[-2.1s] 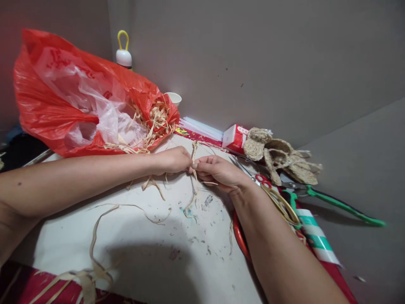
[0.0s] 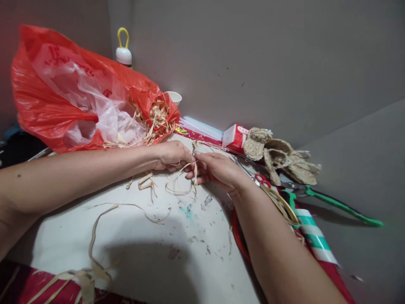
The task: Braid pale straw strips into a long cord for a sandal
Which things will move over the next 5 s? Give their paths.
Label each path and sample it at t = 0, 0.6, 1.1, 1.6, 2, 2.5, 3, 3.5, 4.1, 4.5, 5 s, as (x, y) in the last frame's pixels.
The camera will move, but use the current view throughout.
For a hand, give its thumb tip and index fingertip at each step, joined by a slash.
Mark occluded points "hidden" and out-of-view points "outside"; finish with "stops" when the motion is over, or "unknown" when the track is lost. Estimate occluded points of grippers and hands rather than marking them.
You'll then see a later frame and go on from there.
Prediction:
left hand: (196, 162)/(193, 165) (192, 167)/(190, 170) (192, 172)/(195, 175) (195, 171)/(194, 173) (192, 168)/(191, 172) (188, 169)/(188, 176) (192, 169)/(190, 174) (190, 169)/(188, 172) (192, 168)/(185, 166) (193, 167)/(192, 169) (195, 166)/(191, 169)
right hand: (193, 156)/(192, 165) (192, 165)/(202, 171) (189, 165)/(201, 171) (190, 164)/(201, 170) (191, 164)/(201, 171) (187, 173)/(192, 178) (187, 171)/(194, 178) (195, 170)/(198, 178) (189, 178)/(187, 185) (167, 249)/(180, 262) (191, 159)/(194, 172)

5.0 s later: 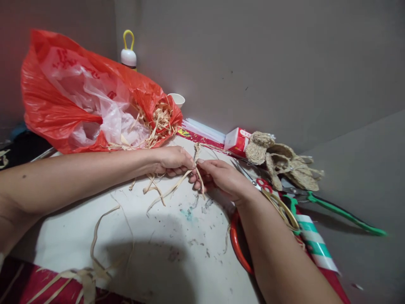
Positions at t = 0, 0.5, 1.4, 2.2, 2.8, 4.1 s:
braided pale straw cord: (195, 165) (194, 166) (196, 160) (199, 179) (195, 162) (200, 167)
left hand: (196, 169)/(193, 172) (196, 172)/(193, 173) (194, 171)/(190, 176) (209, 163)/(202, 171) (188, 164)/(191, 168) (199, 141)/(203, 142)
right hand: (193, 162)/(196, 175) (194, 168)/(205, 176) (194, 170)/(208, 177) (194, 170)/(200, 177) (195, 167)/(197, 175) (197, 170)/(198, 180)

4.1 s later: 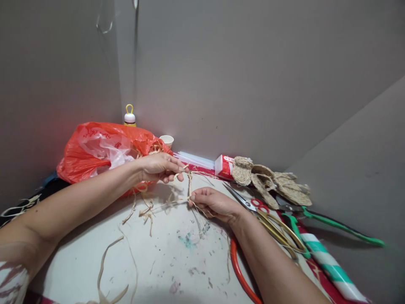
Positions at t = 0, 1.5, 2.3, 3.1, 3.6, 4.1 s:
left hand: (184, 173)/(187, 173) (183, 181)/(186, 179) (191, 192)/(190, 197) (189, 193)/(187, 195) (189, 196)/(183, 195) (190, 198)/(186, 201)
right hand: (189, 196)/(191, 205) (190, 191)/(199, 198) (190, 192)/(195, 198) (187, 196)/(197, 200) (186, 196)/(196, 201) (186, 201)/(193, 206)

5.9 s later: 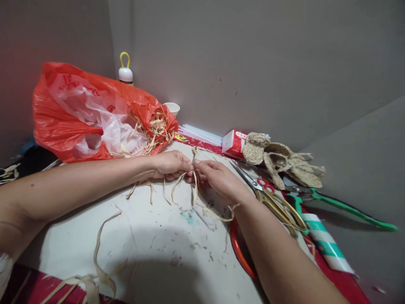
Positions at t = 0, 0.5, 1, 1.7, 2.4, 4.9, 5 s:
left hand: (196, 169)/(189, 174) (197, 173)/(193, 177) (192, 175)/(190, 181) (189, 181)/(194, 182) (188, 158)/(190, 160) (198, 167)/(188, 172) (198, 168)/(188, 172)
right hand: (193, 161)/(190, 172) (192, 166)/(199, 175) (191, 174)/(200, 179) (187, 173)/(201, 180) (189, 171)/(195, 174) (188, 182)/(187, 192) (188, 183)/(185, 193)

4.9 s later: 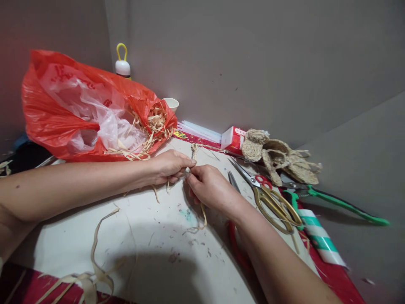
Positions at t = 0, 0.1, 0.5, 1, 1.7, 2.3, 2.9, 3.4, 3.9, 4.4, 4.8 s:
left hand: (197, 164)/(187, 168) (197, 165)/(187, 169) (195, 166)/(193, 171) (195, 166)/(193, 170) (192, 168)/(191, 173) (187, 173)/(188, 176) (186, 180)/(190, 180) (190, 165)/(187, 171) (184, 175)/(188, 178) (185, 172)/(182, 177) (184, 162)/(191, 162)
right hand: (187, 179)/(186, 189) (187, 180)/(184, 190) (178, 196)/(178, 205) (201, 157)/(202, 170) (191, 166)/(200, 175) (188, 173)/(191, 180) (186, 173)/(199, 179) (189, 166)/(195, 175) (186, 174)/(191, 181) stops

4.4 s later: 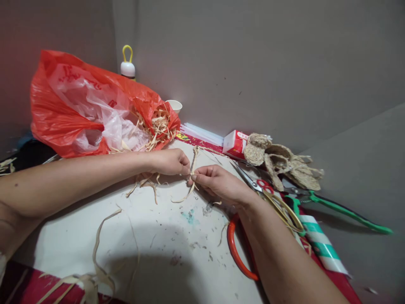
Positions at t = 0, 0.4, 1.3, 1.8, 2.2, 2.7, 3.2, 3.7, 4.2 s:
left hand: (188, 174)/(185, 179) (187, 164)/(194, 164) (193, 177)/(188, 180) (190, 177)/(187, 180) (190, 177)/(188, 180) (192, 177)/(191, 177) stops
right hand: (189, 179)/(192, 186) (189, 178)/(191, 185) (189, 180)/(194, 188) (194, 181)/(196, 188) (186, 184)/(188, 195) (187, 188)/(186, 199) (165, 220)/(169, 232) (195, 162)/(202, 177) (193, 182)/(199, 182)

